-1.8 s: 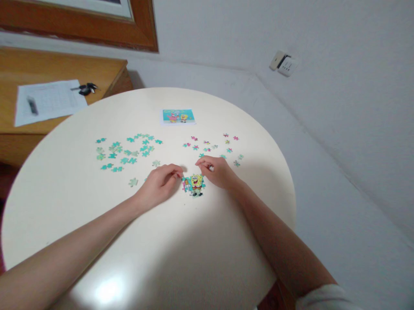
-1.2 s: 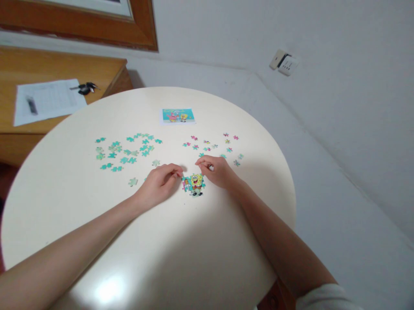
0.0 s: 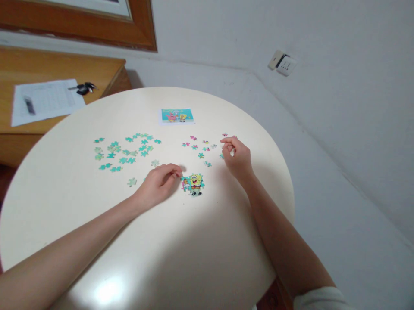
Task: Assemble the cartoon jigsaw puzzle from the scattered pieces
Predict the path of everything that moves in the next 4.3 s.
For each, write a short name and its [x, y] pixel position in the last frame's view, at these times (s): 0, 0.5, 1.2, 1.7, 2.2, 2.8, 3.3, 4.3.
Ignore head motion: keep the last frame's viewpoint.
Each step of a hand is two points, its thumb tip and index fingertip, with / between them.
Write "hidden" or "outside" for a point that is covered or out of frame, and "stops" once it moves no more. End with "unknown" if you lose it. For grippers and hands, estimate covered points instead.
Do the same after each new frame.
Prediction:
right hand: [226, 148]/[219, 144] [233, 146]/[225, 141] [247, 142]/[241, 138] [248, 143]/[242, 138] [249, 143]/[243, 139] [241, 142]/[242, 143] [238, 147]/[243, 147] [235, 146]/[240, 147]

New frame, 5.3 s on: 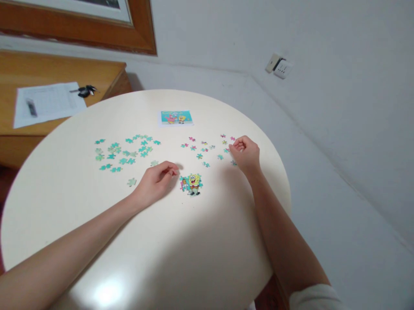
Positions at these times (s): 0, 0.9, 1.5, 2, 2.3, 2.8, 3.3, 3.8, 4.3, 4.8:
left hand: [174, 172]/[177, 176] [174, 174]/[178, 177] [174, 172]/[177, 176] [175, 173]/[179, 176] [175, 174]/[182, 176] [178, 173]/[183, 174] [177, 171]/[182, 175] [173, 167]/[180, 168] [173, 171]/[178, 177] [177, 174]/[179, 181]
right hand: [231, 147]/[235, 147] [245, 145]/[240, 142] [229, 150]/[223, 145] [224, 152]/[218, 148] [223, 152]/[218, 147] [228, 151]/[220, 144] [228, 151]/[219, 146] [228, 152]/[219, 148] stops

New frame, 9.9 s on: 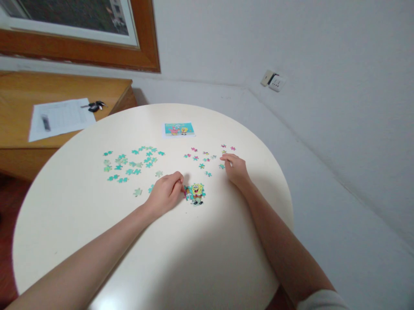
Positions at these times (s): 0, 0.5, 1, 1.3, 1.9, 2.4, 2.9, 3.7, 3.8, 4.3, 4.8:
right hand: [227, 161]/[218, 161] [227, 162]/[219, 161] [227, 161]/[218, 161] [226, 161]/[218, 161] [227, 161]/[218, 161] [227, 161]/[218, 161] [227, 161]/[220, 159] [235, 159]/[228, 154] [239, 158]/[232, 153] [243, 159]/[237, 152] [242, 159]/[236, 153]

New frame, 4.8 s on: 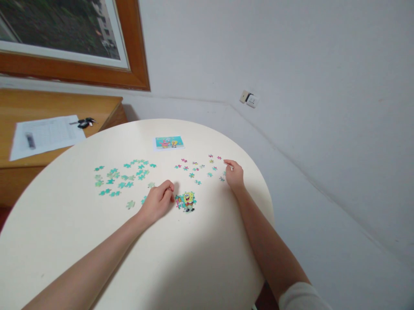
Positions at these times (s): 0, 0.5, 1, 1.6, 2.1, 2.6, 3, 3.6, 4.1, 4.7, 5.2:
small pink and teal jigsaw piece: [211, 156] [211, 156] [211, 156] [211, 156] [211, 156] [211, 156] [210, 157] [210, 156] [210, 156] [194, 163] [178, 184]
left hand: [169, 191]/[172, 194] [170, 191]/[173, 194] [170, 191]/[173, 194] [169, 190]/[173, 193] [169, 189]/[173, 193] [167, 188]/[170, 191] [166, 188]/[170, 190] [166, 188]/[171, 190] [167, 188]/[171, 190] [168, 186]/[172, 189] [176, 185]/[175, 190]
right hand: [228, 167]/[223, 162] [228, 168]/[222, 162] [228, 167]/[222, 162] [227, 168]/[222, 162] [226, 164]/[221, 160] [213, 156]/[214, 155] [210, 157]/[212, 156] [210, 157]/[213, 157] [210, 156]/[212, 157] [195, 164]/[194, 164] [179, 184]/[181, 183]

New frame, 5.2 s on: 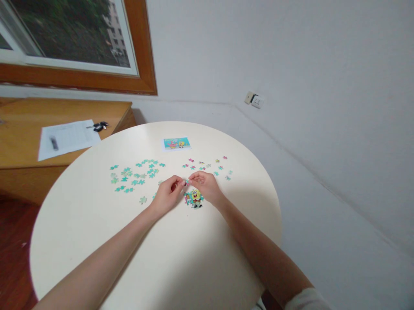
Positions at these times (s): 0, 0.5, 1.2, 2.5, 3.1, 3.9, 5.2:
small pink and teal jigsaw piece: [187, 181] [183, 189] [182, 196] stops
left hand: [185, 182]/[183, 187] [185, 187]/[178, 195] [180, 198]/[177, 203] [183, 197]/[176, 205] [183, 197]/[177, 204] [183, 192]/[177, 198] [179, 196]/[177, 196]
right hand: [187, 181]/[189, 181] [190, 181]/[190, 180] [192, 182]/[190, 182] [192, 183]/[190, 184] [193, 183]/[190, 184] [194, 181]/[192, 182] [196, 180]/[194, 180]

